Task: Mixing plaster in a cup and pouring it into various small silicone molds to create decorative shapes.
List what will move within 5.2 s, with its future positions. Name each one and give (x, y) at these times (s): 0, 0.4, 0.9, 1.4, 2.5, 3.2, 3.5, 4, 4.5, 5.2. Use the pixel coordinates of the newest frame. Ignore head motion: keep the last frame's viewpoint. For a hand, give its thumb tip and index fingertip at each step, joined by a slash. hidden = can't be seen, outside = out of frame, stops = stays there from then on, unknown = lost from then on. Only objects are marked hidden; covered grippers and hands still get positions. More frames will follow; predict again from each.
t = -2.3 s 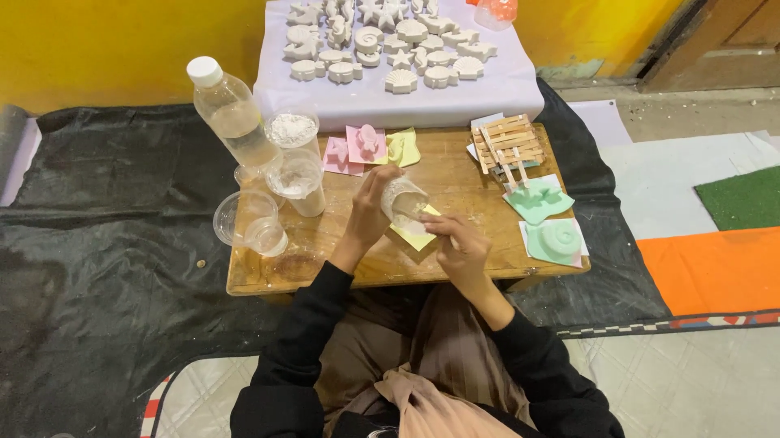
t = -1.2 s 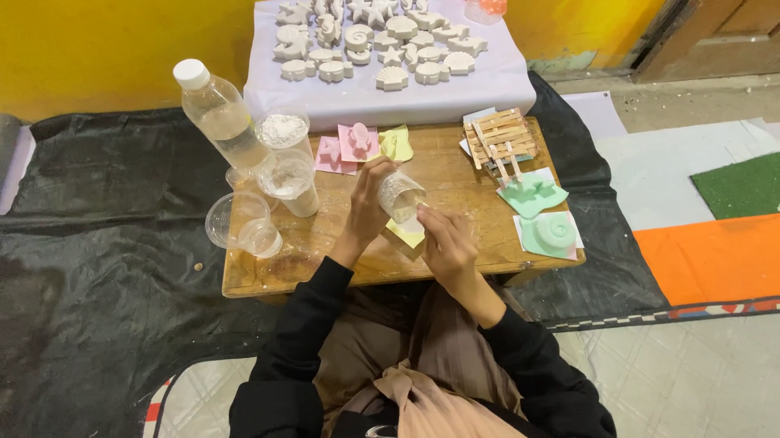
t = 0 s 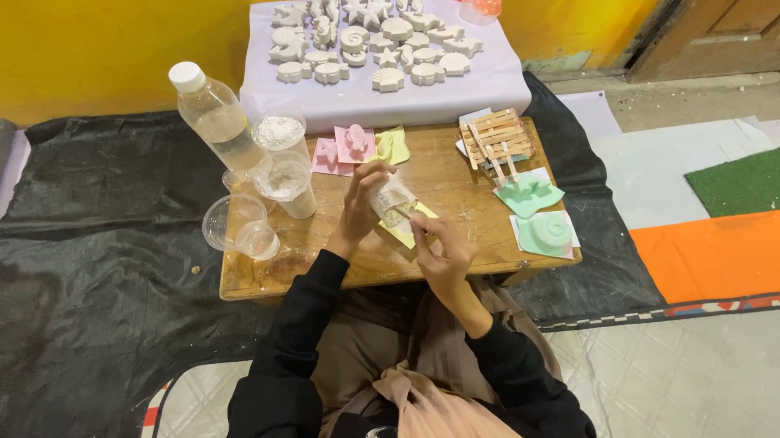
clear plastic mixing cup: (392, 202) (391, 199) (401, 205) (410, 210) (413, 207) (411, 208) (410, 203) (412, 205) (416, 209) (417, 210)
wooden stir stick: (405, 215) (397, 222) (402, 230) (415, 230) (422, 224) (430, 228) (424, 223) (425, 229) (431, 234) (434, 231)
left hand: (401, 189)/(389, 176) (391, 183)/(389, 176) (394, 185)/(408, 181) (405, 190)/(419, 191) (413, 179)/(422, 184) (411, 178)/(421, 184) (402, 172)/(419, 177) (407, 173)/(420, 179) (416, 182)/(425, 189) (415, 182)/(427, 188)
right hand: (412, 219)/(411, 219) (402, 232)/(398, 233) (400, 238)/(397, 237) (414, 238)/(412, 235) (419, 227)/(415, 229) (435, 236)/(432, 237) (422, 229)/(418, 230) (429, 232)/(427, 239) (441, 245)/(436, 249) (440, 236)/(435, 243)

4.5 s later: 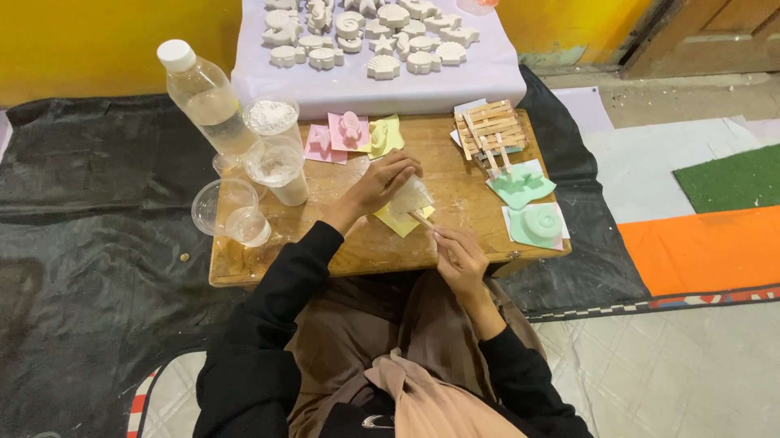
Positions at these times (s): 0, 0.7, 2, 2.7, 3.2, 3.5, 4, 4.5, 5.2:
clear plastic mixing cup: (411, 196) (412, 197) (402, 191) (371, 177) (347, 194) (339, 204) (329, 207) stops
wooden stir stick: (425, 221) (429, 218) (422, 222) (430, 209) (436, 207) (429, 196) (414, 200) (403, 204) (399, 211)
left hand: (412, 168)/(421, 176) (411, 169)/(423, 175) (395, 160)/(411, 170) (338, 162)/(360, 162) (369, 223)/(346, 196) (360, 223)/(327, 197) (350, 230)/(306, 218) (383, 233)/(370, 222) (397, 238)/(391, 237)
right hand: (435, 232)/(430, 236) (435, 224)/(430, 230) (443, 230)/(433, 238) (451, 214)/(446, 219) (467, 211)/(454, 218) (449, 195)/(451, 190) (429, 192)/(425, 190) (412, 193)/(405, 190) (406, 198)/(397, 198)

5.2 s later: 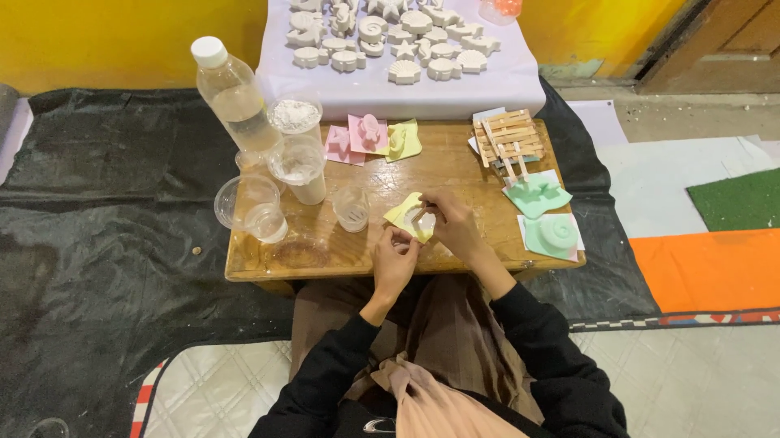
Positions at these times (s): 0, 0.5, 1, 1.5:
wooden stir stick: (420, 214) (426, 216) (437, 208) (423, 210)
left hand: (416, 241)/(410, 240) (418, 243)/(413, 242) (419, 243)/(413, 247) (407, 236)/(392, 227)
right hand: (428, 201)/(419, 201) (432, 200)/(424, 200) (451, 192)/(443, 190) (439, 196)/(428, 187)

